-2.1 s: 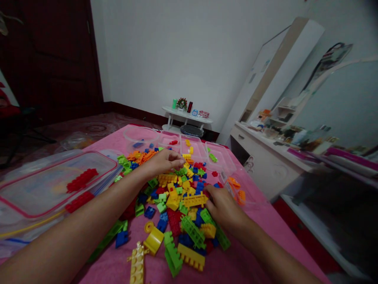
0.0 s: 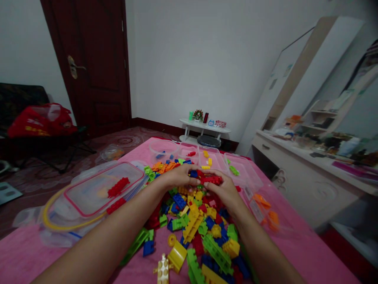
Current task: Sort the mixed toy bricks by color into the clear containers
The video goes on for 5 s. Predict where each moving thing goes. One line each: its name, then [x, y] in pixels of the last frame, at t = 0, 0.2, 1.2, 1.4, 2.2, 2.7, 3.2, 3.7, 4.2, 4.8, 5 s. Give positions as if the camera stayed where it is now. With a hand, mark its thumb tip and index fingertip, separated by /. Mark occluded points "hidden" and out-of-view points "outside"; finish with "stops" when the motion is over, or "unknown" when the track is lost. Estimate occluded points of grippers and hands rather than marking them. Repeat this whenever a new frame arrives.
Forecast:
first handful of red bricks: [211, 180] [208, 184] [215, 175] [215, 173] [189, 143] [191, 148] [194, 154] [194, 154] [194, 154] hidden hidden
second handful of red bricks: hidden hidden hidden hidden hidden hidden [209, 199] [208, 197] [202, 181] [187, 161] [180, 146]
left hand: [205, 184]/[206, 177] [194, 181]/[190, 179] [197, 186]/[201, 184] [198, 177]/[204, 174] [194, 132]/[193, 135] [209, 167]/[209, 165] [193, 184]/[195, 179] [198, 178]/[203, 172] [204, 163]/[213, 180] [190, 150]/[194, 154] [178, 137]/[182, 139]
right hand: [204, 184]/[203, 173] [202, 187]/[203, 178] [212, 176]/[211, 170] [215, 173]/[215, 166] [256, 158]/[243, 158] [220, 181]/[218, 179] [213, 203]/[213, 194] [211, 199]/[209, 196] [208, 177]/[207, 168] [237, 160]/[235, 158] [251, 158]/[247, 156]

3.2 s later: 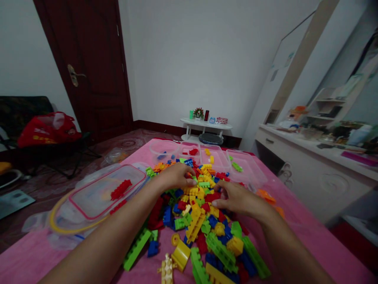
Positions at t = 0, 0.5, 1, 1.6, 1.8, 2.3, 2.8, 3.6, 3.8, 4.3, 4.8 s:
second handful of red bricks: [212, 197] [211, 195] [203, 180] [187, 160] [180, 145] [190, 151] hidden hidden hidden hidden hidden
handful of blue bricks: hidden hidden hidden hidden hidden hidden hidden [162, 193] [166, 192] [202, 172] [181, 163]
left hand: [194, 182]/[196, 178] [199, 177]/[204, 170] [204, 161]/[214, 177] [189, 149]/[193, 152] [177, 136]/[181, 138] [188, 129]/[186, 132] [179, 173]/[183, 170] [159, 197]/[168, 192] [161, 194]/[169, 194] [199, 164]/[204, 172] [185, 164]/[182, 166]
right hand: [215, 200]/[215, 191] [213, 197]/[211, 194] [208, 175]/[207, 165] [236, 156]/[234, 154] [251, 153]/[247, 151] [245, 155]/[241, 155] [194, 194]/[188, 188] [177, 222]/[169, 213] [181, 214]/[175, 204] [206, 172]/[205, 162] [214, 187]/[214, 182]

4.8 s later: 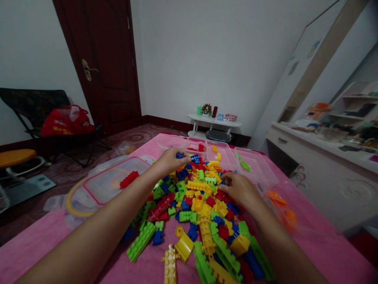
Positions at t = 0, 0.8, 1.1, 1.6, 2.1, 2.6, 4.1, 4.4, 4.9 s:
handful of blue bricks: [188, 158] [186, 166] [192, 172] [194, 168] [196, 178] [188, 161] [171, 152] stops
handful of yellow bricks: hidden hidden hidden hidden hidden hidden [198, 185] [197, 178] [194, 172]
left hand: [192, 159]/[188, 161] [187, 172]/[184, 172] [199, 167]/[198, 166] [209, 175]/[206, 168] [201, 153]/[209, 172] [193, 147]/[196, 152] [195, 193]/[200, 184] [195, 187]/[194, 183] [190, 181]/[191, 177]
right hand: [221, 184]/[221, 179] [225, 177]/[224, 172] [218, 168]/[217, 163] [214, 168]/[213, 176] [206, 173]/[206, 163] [222, 160]/[222, 153] [205, 191]/[206, 180] [214, 189]/[209, 178] [217, 190]/[210, 179]

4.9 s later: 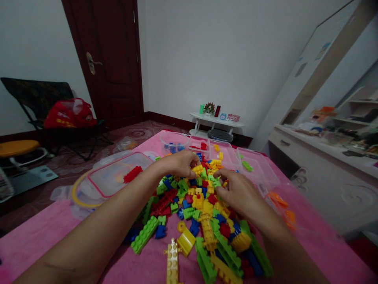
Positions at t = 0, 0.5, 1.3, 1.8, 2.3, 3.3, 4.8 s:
handful of yellow bricks: [198, 170] [199, 191] [204, 164] [198, 159] [222, 176] [242, 170] [217, 153]
left hand: [194, 178]/[195, 175] [195, 203]/[198, 193] [216, 175]/[207, 177] [205, 148]/[203, 157] [237, 186]/[232, 173] [186, 163]/[184, 161] [197, 176]/[203, 169]
right hand: [220, 188]/[213, 177] [211, 193]/[203, 187] [229, 206]/[221, 202] [231, 163]/[227, 164] [220, 169]/[213, 168] [252, 164]/[238, 160] [229, 180]/[225, 172]

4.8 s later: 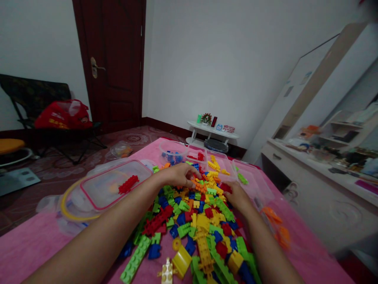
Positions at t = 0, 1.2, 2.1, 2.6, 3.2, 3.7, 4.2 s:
long red studded brick: [128, 185] [128, 185] [128, 185] [130, 182] [132, 179] [126, 201] [130, 199]
long dark red brick: [158, 220] [158, 220] [155, 227] [206, 187] [218, 187] [220, 190] [220, 189]
left hand: [194, 188]/[200, 181] [190, 186]/[195, 185] [195, 168]/[198, 167] [187, 166]/[188, 166] [131, 186]/[141, 178] [118, 204]/[133, 205] [124, 203]/[133, 204]
right hand: [225, 193]/[221, 184] [218, 184]/[212, 176] [166, 227]/[157, 225] [203, 179]/[205, 180] [214, 174]/[219, 179] stops

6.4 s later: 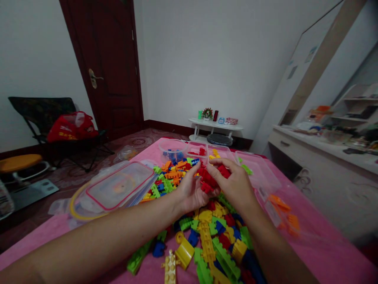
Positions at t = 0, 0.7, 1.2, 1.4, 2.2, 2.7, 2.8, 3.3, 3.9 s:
long red studded brick: [207, 177] [193, 144] hidden hidden hidden hidden hidden hidden hidden
red rectangular brick: [207, 187] [191, 147] hidden hidden hidden hidden hidden hidden hidden
long dark red brick: [221, 171] [195, 143] hidden hidden hidden hidden hidden hidden hidden
flat blue studded brick: [101, 255] [101, 255] [101, 255] [101, 255] [157, 230] [228, 171] [226, 172] [223, 173] [234, 167]
left hand: [203, 165]/[215, 175] [188, 136]/[193, 139] [197, 126]/[196, 129] [197, 124]/[196, 129] [199, 146]/[202, 148] [205, 168]/[199, 161] [205, 168]/[199, 162] [202, 167]/[200, 163] [224, 164]/[233, 167]
right hand: [210, 166]/[209, 164] [275, 148]/[247, 151] [281, 147]/[253, 152] [219, 163]/[211, 168] [159, 233]/[150, 228] [232, 166]/[230, 165] [229, 167]/[226, 165] [225, 169]/[225, 168] [239, 165]/[239, 161]

